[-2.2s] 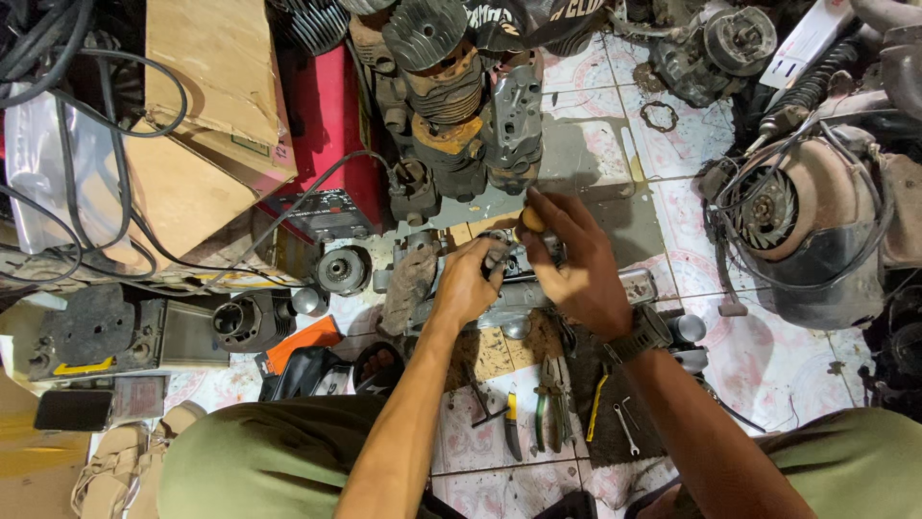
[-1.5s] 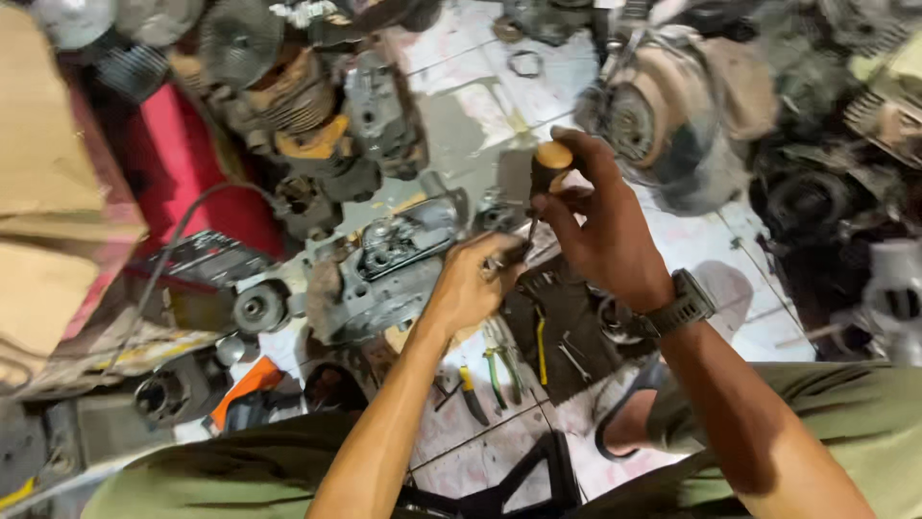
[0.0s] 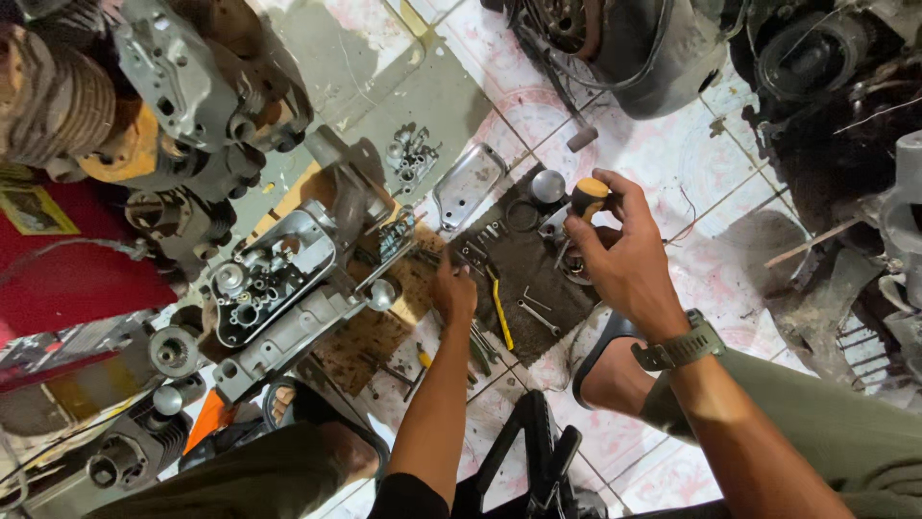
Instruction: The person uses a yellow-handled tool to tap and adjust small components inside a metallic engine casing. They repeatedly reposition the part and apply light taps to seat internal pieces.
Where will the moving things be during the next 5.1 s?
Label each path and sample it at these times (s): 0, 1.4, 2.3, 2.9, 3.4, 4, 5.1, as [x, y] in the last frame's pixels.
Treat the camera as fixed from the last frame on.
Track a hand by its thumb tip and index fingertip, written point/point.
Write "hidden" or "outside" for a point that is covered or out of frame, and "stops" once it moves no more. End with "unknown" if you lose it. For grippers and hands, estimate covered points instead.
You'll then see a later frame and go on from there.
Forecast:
yellow-handled screwdriver: [583, 205] [175, 273] [201, 288] [197, 295] [220, 285] [204, 296] [212, 289]
left hand: [461, 268]/[442, 250] [230, 323]/[227, 299] [259, 309]/[254, 293] [261, 307]/[254, 293] [263, 309]/[256, 294] [258, 310]/[250, 294] [248, 308]/[248, 296]
right hand: [578, 216]/[601, 172] [181, 306]/[178, 240] [217, 310]/[173, 273] [215, 319]/[166, 286] [217, 309]/[206, 278] [200, 327]/[193, 292] [192, 317]/[196, 282]

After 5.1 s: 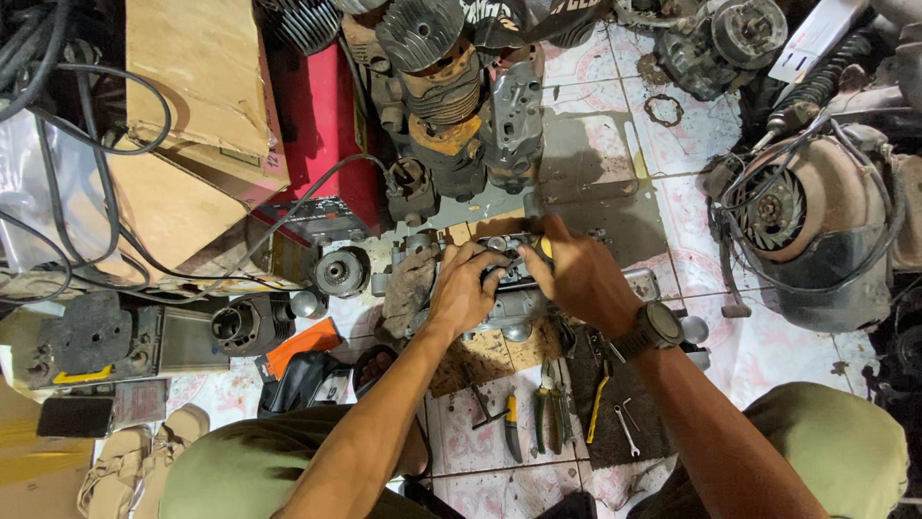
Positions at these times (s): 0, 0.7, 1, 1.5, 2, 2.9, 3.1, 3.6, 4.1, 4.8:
yellow-handled screwdriver: [543, 248] [538, 250] [539, 250] [537, 249] [532, 249] [521, 258] [524, 254] stops
right hand: [519, 256]/[532, 238] [519, 268]/[528, 250] [528, 266]/[537, 246] [524, 267]/[534, 250] [516, 255]/[532, 240] [511, 267]/[518, 257] [514, 266]/[518, 253] [506, 250]/[509, 217] [507, 263]/[507, 225] [519, 259]/[518, 223]

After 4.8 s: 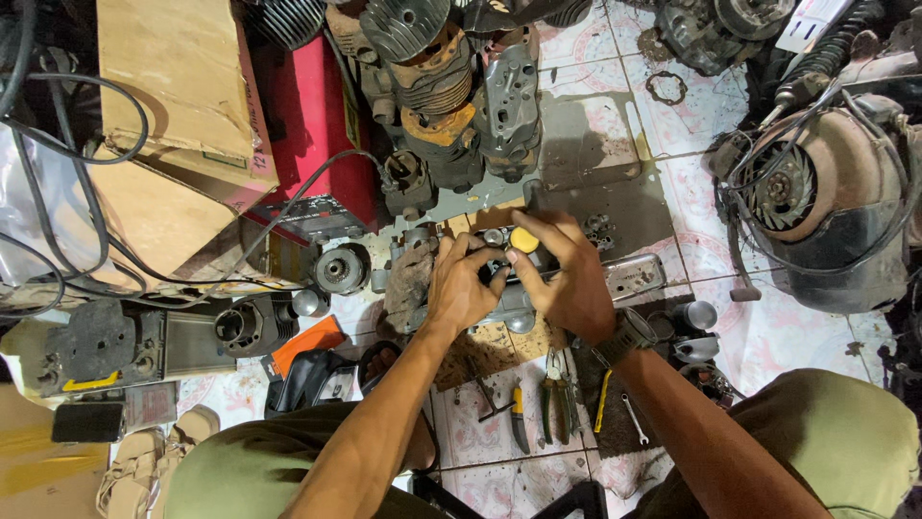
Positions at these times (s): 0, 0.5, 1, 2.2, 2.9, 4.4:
right hand: [513, 253]/[511, 216] [517, 254]/[514, 218] [521, 251]/[514, 224] [526, 248]/[514, 218] [535, 250]/[520, 213] [526, 257]/[513, 219]

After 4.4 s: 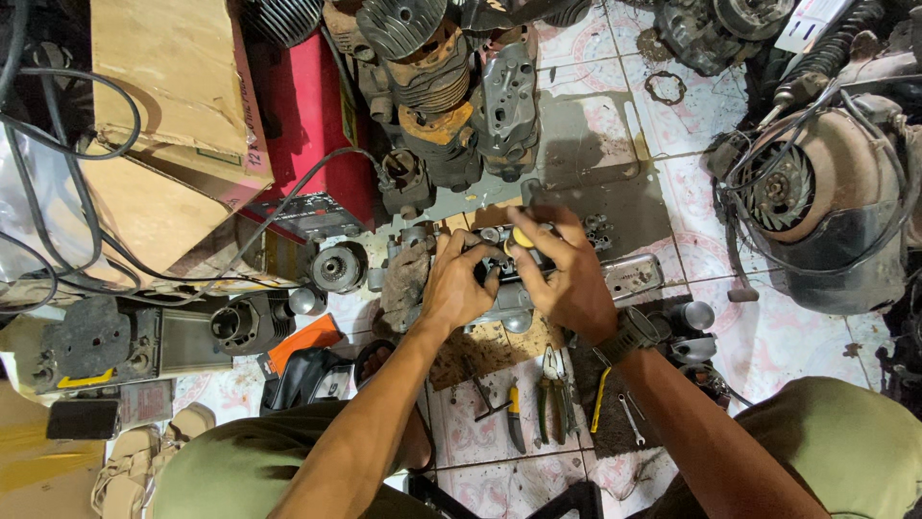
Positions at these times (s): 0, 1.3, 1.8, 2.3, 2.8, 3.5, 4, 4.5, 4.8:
left hand: [494, 276]/[498, 260] [486, 262]/[485, 260] [433, 230]/[440, 246] [453, 239]/[423, 200] [488, 277]/[496, 256] [502, 273]/[499, 263] stops

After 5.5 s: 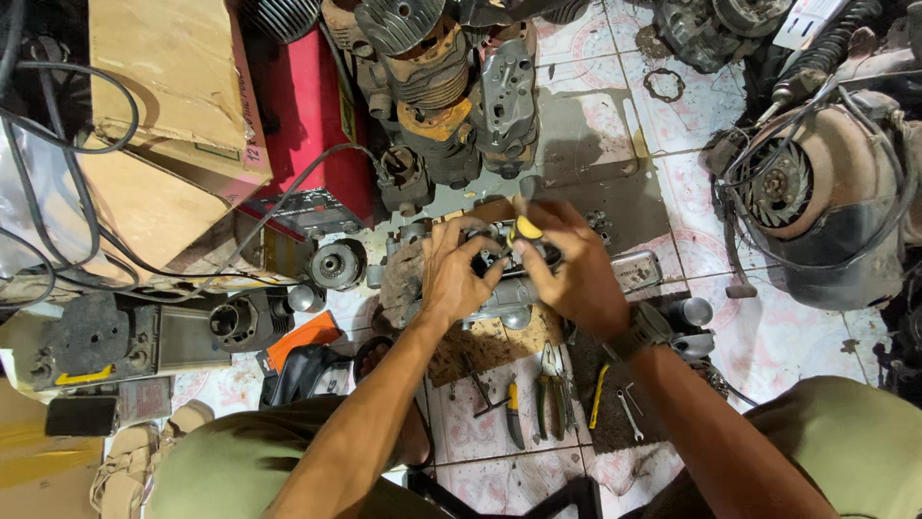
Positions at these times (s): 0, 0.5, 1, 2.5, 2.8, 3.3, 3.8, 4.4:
yellow-handled screwdriver: [524, 232] [726, 280] [801, 333] [527, 196] [514, 208] [504, 219] [498, 225] [496, 228]
left hand: [501, 265]/[495, 256] [624, 348]/[625, 332] [584, 345]/[578, 341] [459, 252]/[476, 242] [459, 254]/[482, 246] stops
right hand: [520, 241]/[509, 202] [694, 312]/[753, 240] [766, 356]/[831, 301] [508, 222]/[533, 169] [486, 230]/[516, 185] [475, 230]/[515, 194] [471, 242]/[508, 202] [480, 248]/[493, 215]

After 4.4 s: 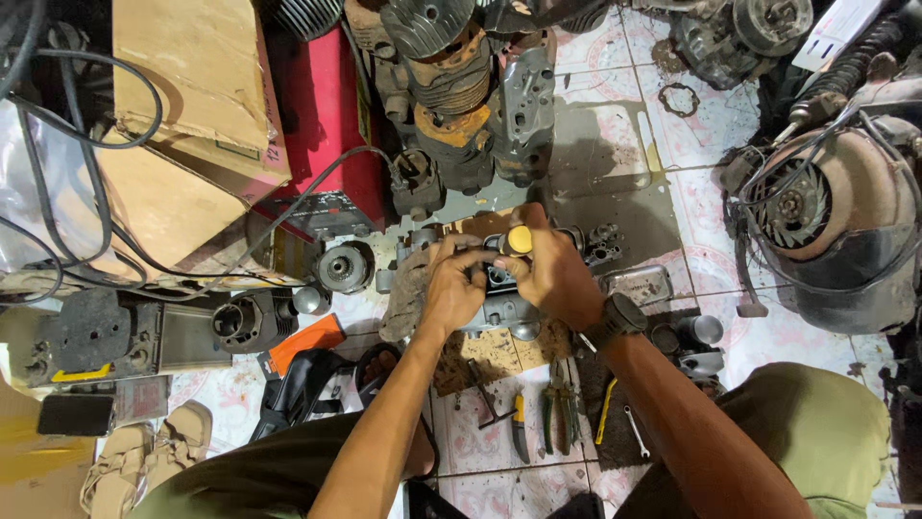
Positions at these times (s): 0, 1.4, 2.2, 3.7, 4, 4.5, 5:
right hand: [500, 262]/[515, 229] [499, 255]/[508, 219] [517, 247]/[512, 206] [511, 261]/[504, 217] [514, 257]/[507, 208] [520, 253]/[509, 206] [514, 258]/[508, 216]

